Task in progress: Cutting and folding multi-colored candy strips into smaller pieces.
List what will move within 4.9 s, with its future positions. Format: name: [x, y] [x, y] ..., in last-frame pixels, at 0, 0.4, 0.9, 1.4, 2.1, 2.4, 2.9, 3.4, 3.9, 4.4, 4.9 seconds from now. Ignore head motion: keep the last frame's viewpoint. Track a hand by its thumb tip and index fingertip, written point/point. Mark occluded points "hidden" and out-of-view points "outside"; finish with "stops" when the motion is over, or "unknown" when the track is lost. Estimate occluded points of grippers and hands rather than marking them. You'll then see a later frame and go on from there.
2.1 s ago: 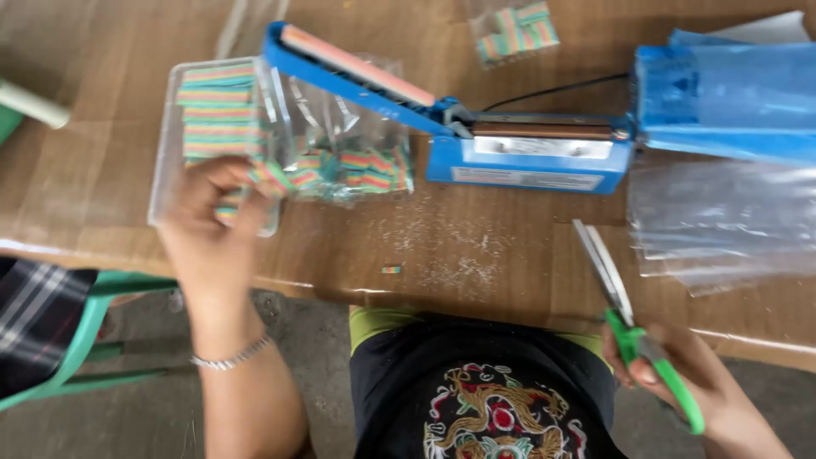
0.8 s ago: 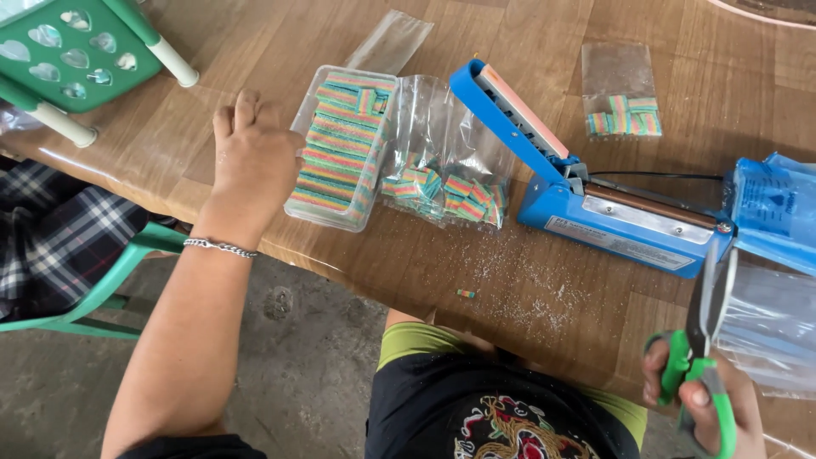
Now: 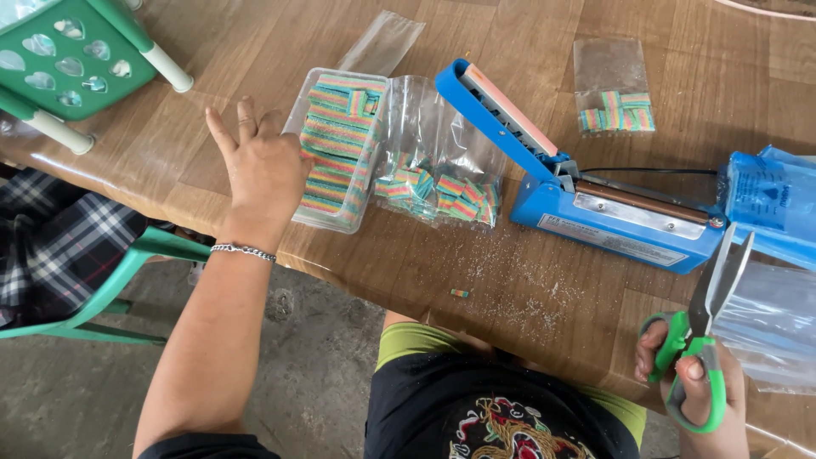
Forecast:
green-handled scissors: [696, 331] [693, 334] [694, 333] [629, 311] [644, 300] stops
rainbow candy strip: [331, 149] [319, 148] [336, 170] [344, 156] [607, 319] [630, 325] [639, 326] [626, 321] [624, 342] [615, 344] [610, 352]
left hand: [314, 163]/[290, 163] [286, 140]/[279, 139] [332, 194]/[325, 189] [320, 158]/[303, 164] [618, 328]/[611, 321] [618, 356]/[615, 356] [641, 344]/[618, 334] [626, 351]/[638, 304] [618, 351]/[622, 325] [611, 349]/[618, 320] [605, 358]/[615, 329]
right hand: [681, 359]/[644, 343] [681, 363]/[643, 346] [682, 363]/[640, 349] [635, 354]/[649, 322] [624, 335]/[579, 323] [644, 332]/[617, 333] [641, 353]/[612, 358] [621, 362]/[619, 333] [620, 381]/[647, 331] [614, 371]/[635, 345] [610, 369]/[630, 356]

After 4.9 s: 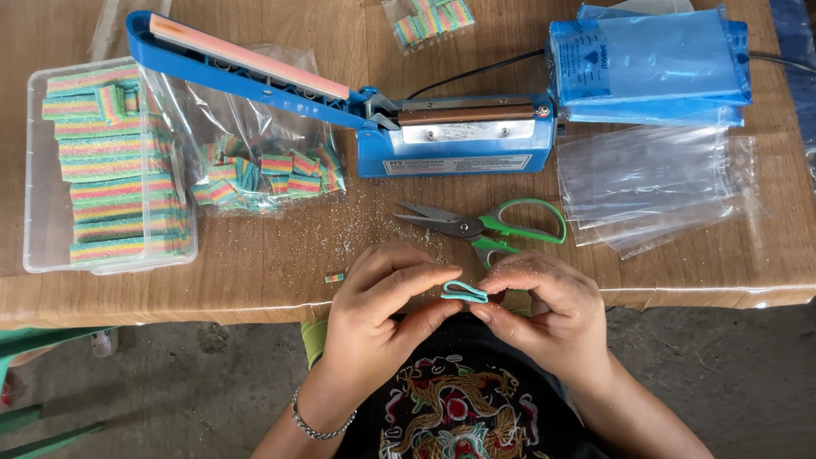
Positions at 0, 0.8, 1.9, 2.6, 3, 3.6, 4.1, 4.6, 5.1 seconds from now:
green-handled scissors: [482, 224] [482, 224] [482, 224] [482, 224] [482, 224] [482, 224] [482, 224] [472, 240] [492, 331]
rainbow candy strip: [464, 292] [461, 297] [476, 300] [477, 304] [473, 305] [472, 302] [383, 255] [380, 262] [374, 244]
left hand: [458, 301]/[455, 271] [451, 306]/[452, 296] [467, 313]/[460, 294] [465, 317]/[464, 290] [459, 309]/[461, 295] [465, 315]/[460, 293] [380, 270]/[380, 250] [365, 271]/[379, 278] [362, 259]/[368, 240]
right hand: [474, 305]/[486, 286] [472, 318]/[473, 276] [489, 307]/[491, 282] [487, 311]/[492, 291] [485, 318]/[490, 297] [484, 317]/[492, 298] [520, 264]/[526, 236] [509, 268]/[513, 231] [558, 371]/[499, 332]

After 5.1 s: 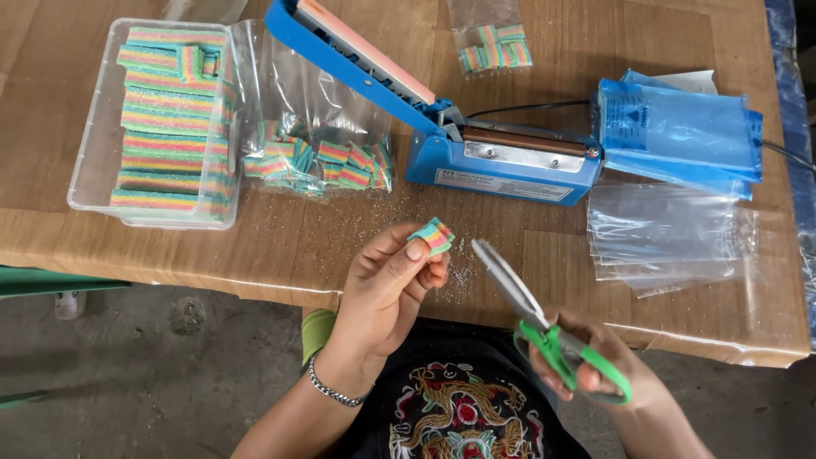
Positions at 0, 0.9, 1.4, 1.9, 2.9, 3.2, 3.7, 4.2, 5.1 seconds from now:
green-handled scissors: [546, 331] [548, 336] [541, 335] [567, 313] [592, 248] [581, 258] [611, 351] [609, 352] [587, 343]
rainbow candy strip: [432, 237] [457, 253] [462, 268] [462, 264] [503, 285] [487, 280] [486, 299] [496, 305] [491, 307]
left hand: [419, 249]/[426, 233] [448, 264]/[456, 252] [455, 278]/[460, 261] [461, 274]/[454, 259] [506, 305]/[502, 268] [490, 292]/[485, 273] [475, 295]/[483, 284] [485, 297]/[494, 295] [483, 303]/[486, 299]
right hand: [589, 383]/[526, 343] [594, 383]/[528, 380] [573, 377]/[526, 383] [561, 391]/[534, 351] [516, 295]/[522, 274] [514, 310]/[513, 287] [643, 411]/[579, 382] [648, 410]/[585, 381] [587, 390]/[581, 378]

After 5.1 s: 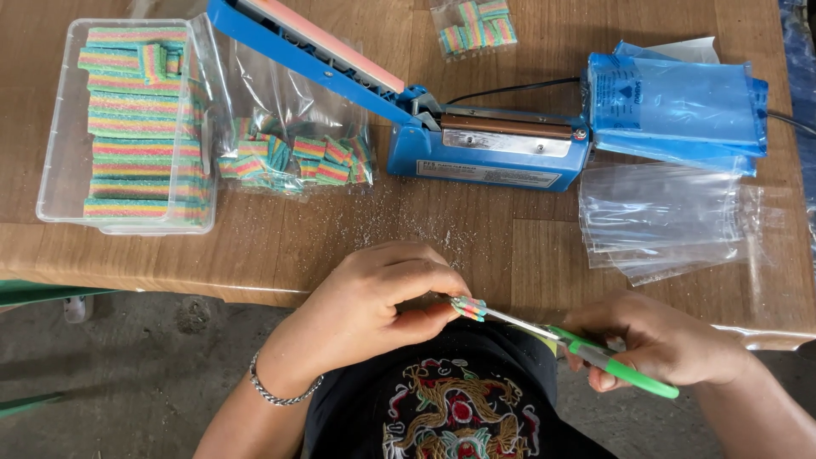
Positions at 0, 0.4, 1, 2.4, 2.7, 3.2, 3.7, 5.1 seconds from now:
green-handled scissors: [571, 342] [590, 325] [569, 264] [547, 248] [551, 241] [535, 242] [526, 240] [535, 241]
rainbow candy strip: [469, 309] [458, 292] [70, 98] [125, 60] stops
rainbow candy strip: hidden hidden hidden hidden [157, 147] [153, 151] [98, 152] [467, 266]
left hand: [460, 305]/[462, 301] [452, 292]/[447, 285] [71, 114]/[71, 122] [115, 157]/[95, 159] [130, 154]/[91, 159] [127, 164]/[99, 157] [60, 162]/[39, 155] [457, 303]/[442, 296]
right hand: [578, 385]/[574, 373] [596, 370]/[593, 367] [553, 296]/[549, 278] [535, 286]/[553, 265] [551, 273]/[571, 263] [544, 277]/[566, 263] [548, 274]/[558, 243] [474, 297]/[472, 275]

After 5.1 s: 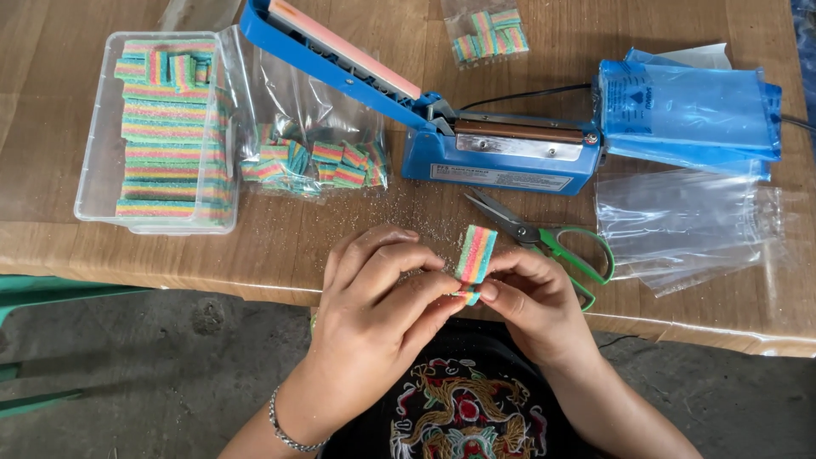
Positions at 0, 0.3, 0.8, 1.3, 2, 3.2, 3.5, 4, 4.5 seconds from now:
rainbow candy strip: [474, 261] [479, 272] [474, 271] [466, 293] [466, 298] [475, 306] [473, 306] [468, 302] [421, 255]
left hand: [465, 293]/[450, 286] [466, 290]/[449, 286] [464, 303]/[456, 259] [460, 307]/[457, 283] [464, 300]/[448, 289] [463, 310]/[465, 291] [466, 313]/[465, 291] [465, 311]/[459, 290] [407, 265]/[417, 256]
right hand: [482, 292]/[480, 270] [489, 305]/[478, 277] [474, 308]/[474, 291] [474, 322]/[492, 257] [472, 309]/[476, 276] [483, 312]/[487, 291] [482, 313]/[486, 294] [478, 318]/[481, 289] [560, 292]/[570, 251]

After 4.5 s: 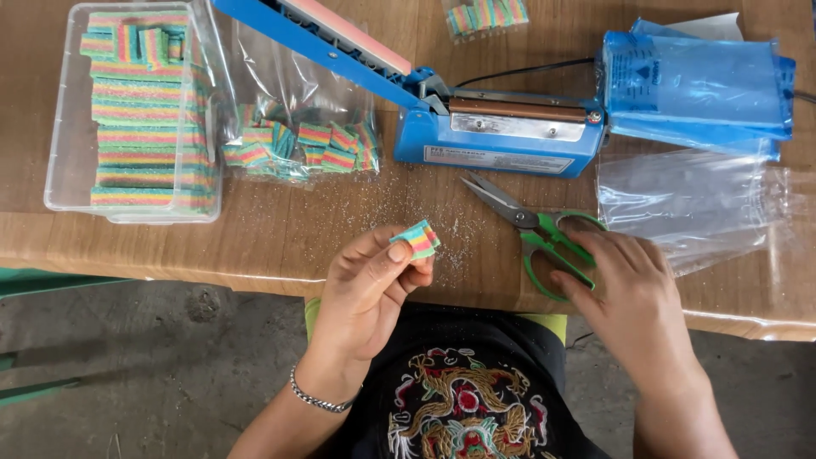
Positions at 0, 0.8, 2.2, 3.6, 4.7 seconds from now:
green-handled scissors: [538, 224] [521, 330] [521, 328] [549, 232] [583, 357]
rainbow candy strip: [416, 240] [397, 219] [435, 255] [476, 278] [476, 308]
left hand: [402, 251]/[412, 241] [383, 233]/[395, 235] [426, 268]/[434, 253] [478, 297]/[471, 260] [465, 305]/[462, 304]
right hand: [560, 277]/[570, 234] [555, 360]/[515, 367] [556, 351]/[521, 366] [492, 289]/[494, 265] [616, 400]/[583, 390]

